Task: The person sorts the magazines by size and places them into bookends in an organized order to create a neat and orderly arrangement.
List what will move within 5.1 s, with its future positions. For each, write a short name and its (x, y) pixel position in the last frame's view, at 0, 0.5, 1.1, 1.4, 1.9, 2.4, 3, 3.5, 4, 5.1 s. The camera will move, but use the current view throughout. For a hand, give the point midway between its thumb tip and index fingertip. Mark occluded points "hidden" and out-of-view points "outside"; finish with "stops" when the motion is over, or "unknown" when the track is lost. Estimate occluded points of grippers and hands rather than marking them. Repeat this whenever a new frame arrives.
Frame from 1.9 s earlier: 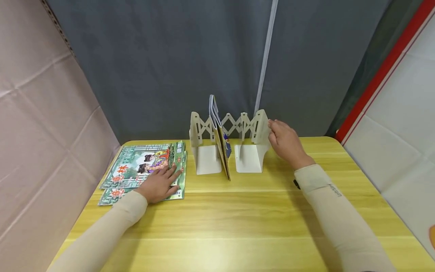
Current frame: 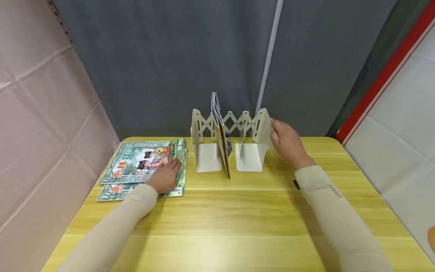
green illustrated magazine: (143, 161) (143, 162) (143, 162) (144, 162) (143, 161) (143, 156) (162, 147) (171, 142) (178, 145) (187, 154)
left hand: (177, 170) (176, 173) (172, 170) (173, 169) (171, 167) (167, 157) (162, 151) (162, 149) (167, 149) (167, 154)

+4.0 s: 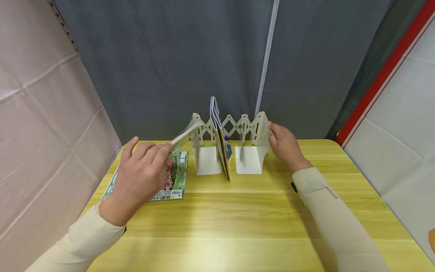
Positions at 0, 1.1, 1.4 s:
green illustrated magazine: (174, 147) (180, 156) (182, 156)

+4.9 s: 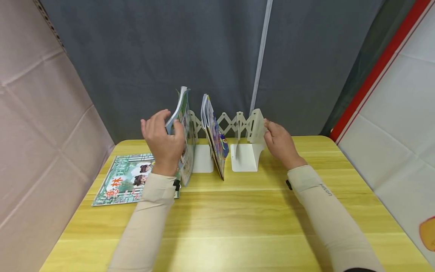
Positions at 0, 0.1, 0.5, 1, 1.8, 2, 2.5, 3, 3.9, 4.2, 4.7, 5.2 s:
left hand: (170, 115) (170, 115) (161, 122) (159, 152) (178, 187) (178, 190) (179, 189) (178, 188) (175, 187) (172, 186) (166, 181) (162, 178)

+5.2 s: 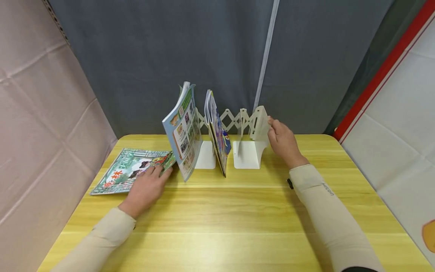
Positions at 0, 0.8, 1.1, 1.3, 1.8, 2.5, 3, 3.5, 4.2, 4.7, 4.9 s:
green illustrated magazine: (135, 169) (131, 166) (131, 160) (149, 150) (153, 141) (147, 148) (143, 156) (137, 159) (130, 163) (129, 174) (128, 179)
left hand: (164, 174) (157, 165) (153, 159) (150, 155) (144, 148) (133, 143) (125, 141) (113, 146) (93, 153) (85, 168) (82, 173)

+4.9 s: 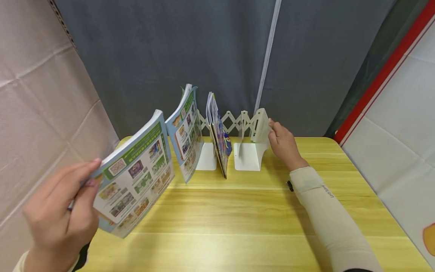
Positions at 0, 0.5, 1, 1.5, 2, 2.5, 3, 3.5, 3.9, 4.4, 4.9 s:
green illustrated magazine: (131, 178) (142, 179) (162, 175) (175, 158) (182, 145) (185, 137) (189, 133) stops
left hand: (88, 171) (103, 172) (131, 163) (152, 147) (162, 131) (167, 123) (172, 114) (174, 116) (172, 120) (172, 121) (175, 122)

